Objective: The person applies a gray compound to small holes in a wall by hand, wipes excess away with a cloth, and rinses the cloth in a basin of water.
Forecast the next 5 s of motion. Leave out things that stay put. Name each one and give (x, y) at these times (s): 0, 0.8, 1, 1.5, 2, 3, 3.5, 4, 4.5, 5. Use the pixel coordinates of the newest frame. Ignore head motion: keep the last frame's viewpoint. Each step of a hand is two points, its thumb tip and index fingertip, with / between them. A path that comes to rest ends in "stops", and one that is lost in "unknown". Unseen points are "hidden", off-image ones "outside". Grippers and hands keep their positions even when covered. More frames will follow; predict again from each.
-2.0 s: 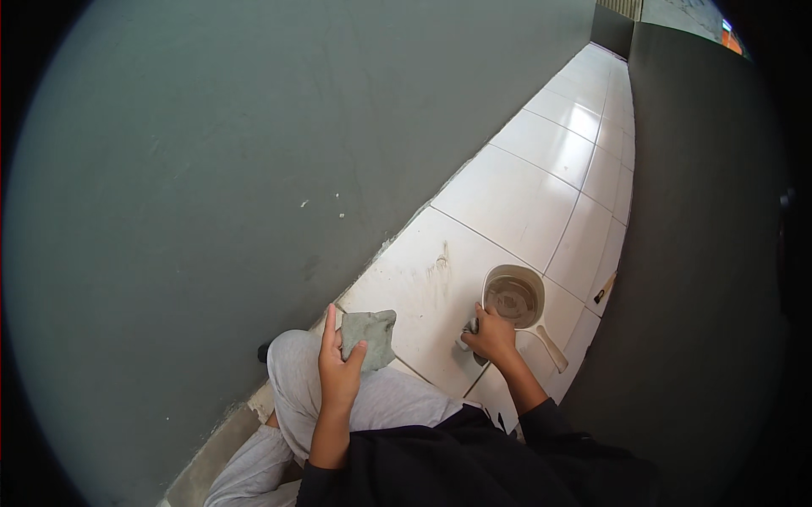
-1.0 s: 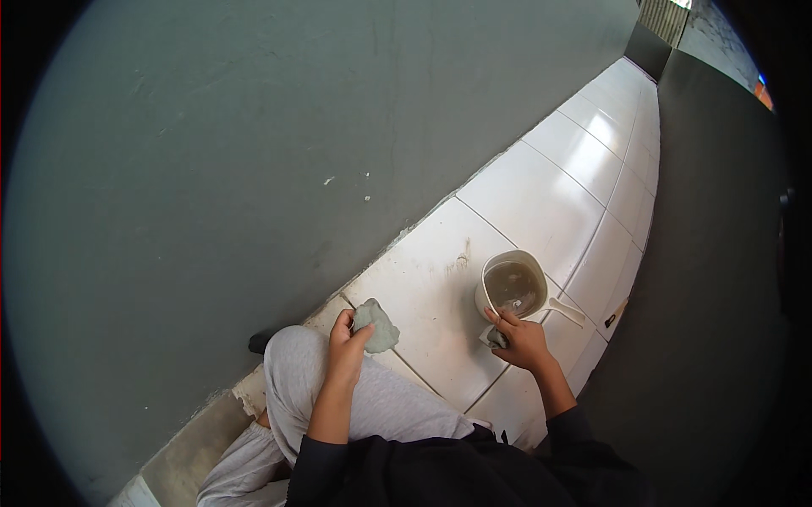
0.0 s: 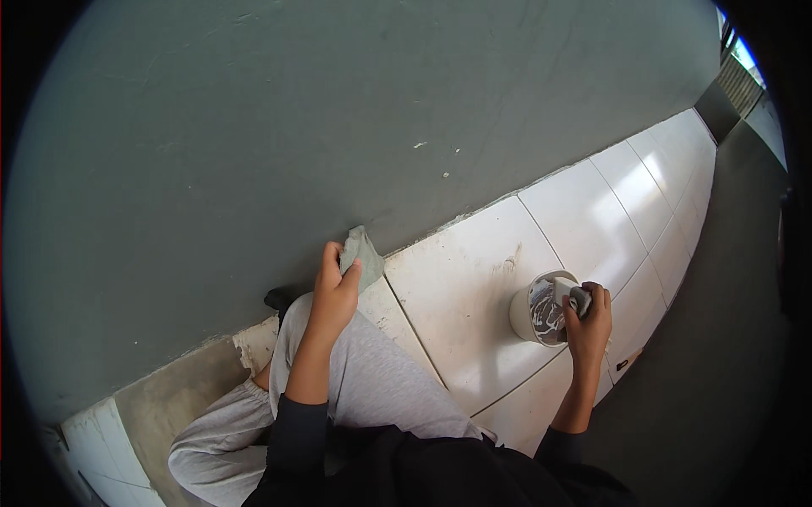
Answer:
small crumpled gray rag: (572, 298) (409, 295) (413, 308) (418, 315) (408, 300) (399, 295) (408, 312) (433, 337) (408, 296) (398, 287)
right hand: (570, 300)/(585, 288) (416, 304)/(412, 286) (419, 323)/(418, 303) (425, 332)/(421, 312) (415, 315)/(412, 296) (403, 294)/(399, 281) (416, 321)/(413, 312) (437, 351)/(438, 333) (415, 306)/(412, 291) (402, 291)/(399, 277)

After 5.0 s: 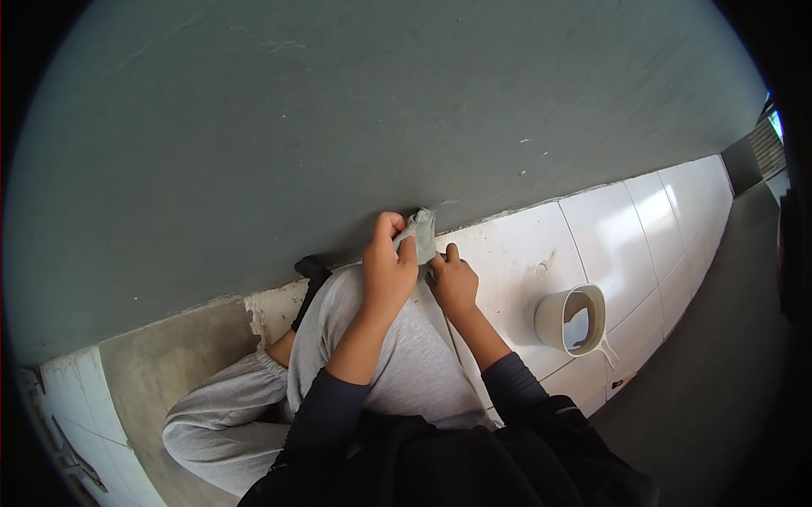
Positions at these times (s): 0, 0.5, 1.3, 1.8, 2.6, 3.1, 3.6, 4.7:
small crumpled gray rag: (431, 270) (440, 291) (429, 260) (445, 300) (428, 265) (441, 286) (472, 243) (433, 249)
right hand: (434, 274)/(435, 260) (443, 305)/(443, 288) (433, 269)/(434, 254) (448, 308)/(447, 292) (434, 260)/(432, 253) (445, 300)/(447, 283) (472, 255)/(480, 233) (434, 256)/(443, 234)

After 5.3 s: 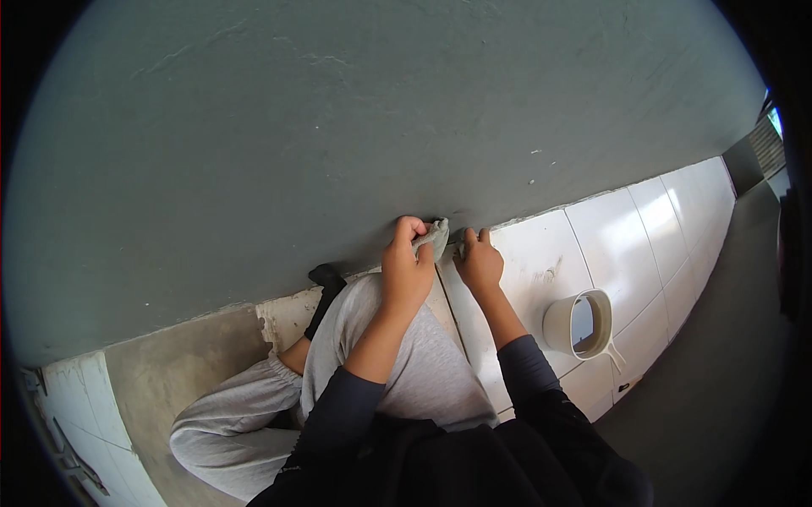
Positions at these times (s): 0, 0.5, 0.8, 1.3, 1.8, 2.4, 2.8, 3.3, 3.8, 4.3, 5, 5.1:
small crumpled gray rag: (459, 251) (444, 264) (446, 273) (450, 287) (451, 263) (453, 267) (446, 259) (444, 272) (448, 282) (449, 292) (446, 276) (444, 271)
right hand: (460, 256)/(469, 238) (441, 263)/(449, 244) (442, 260)/(450, 245) (451, 302)/(453, 281) (454, 276)/(455, 256) (458, 279)/(459, 260) (453, 269)/(451, 254) (448, 281)/(448, 264) (453, 288)/(449, 273) (453, 297)/(451, 280) (449, 285)/(446, 267) (444, 271)/(441, 252)

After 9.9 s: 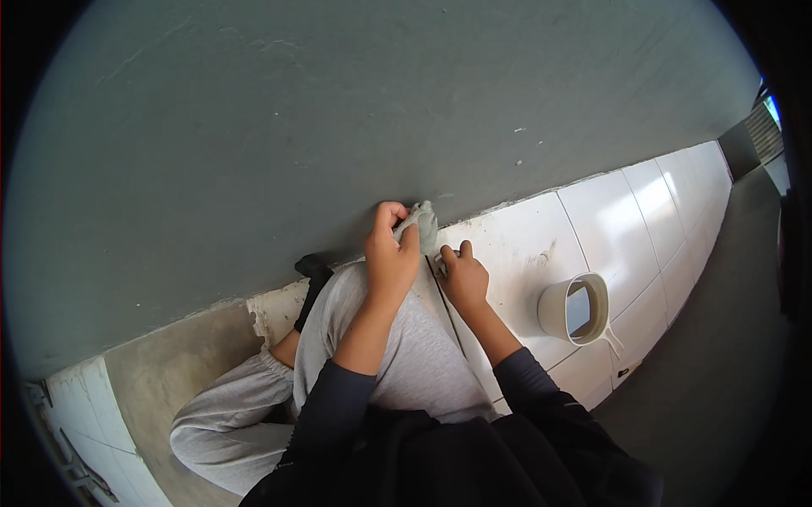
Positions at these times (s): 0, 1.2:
small crumpled gray rag: (440, 264) (440, 238)
right hand: (443, 276)/(447, 259) (443, 244)/(449, 222)

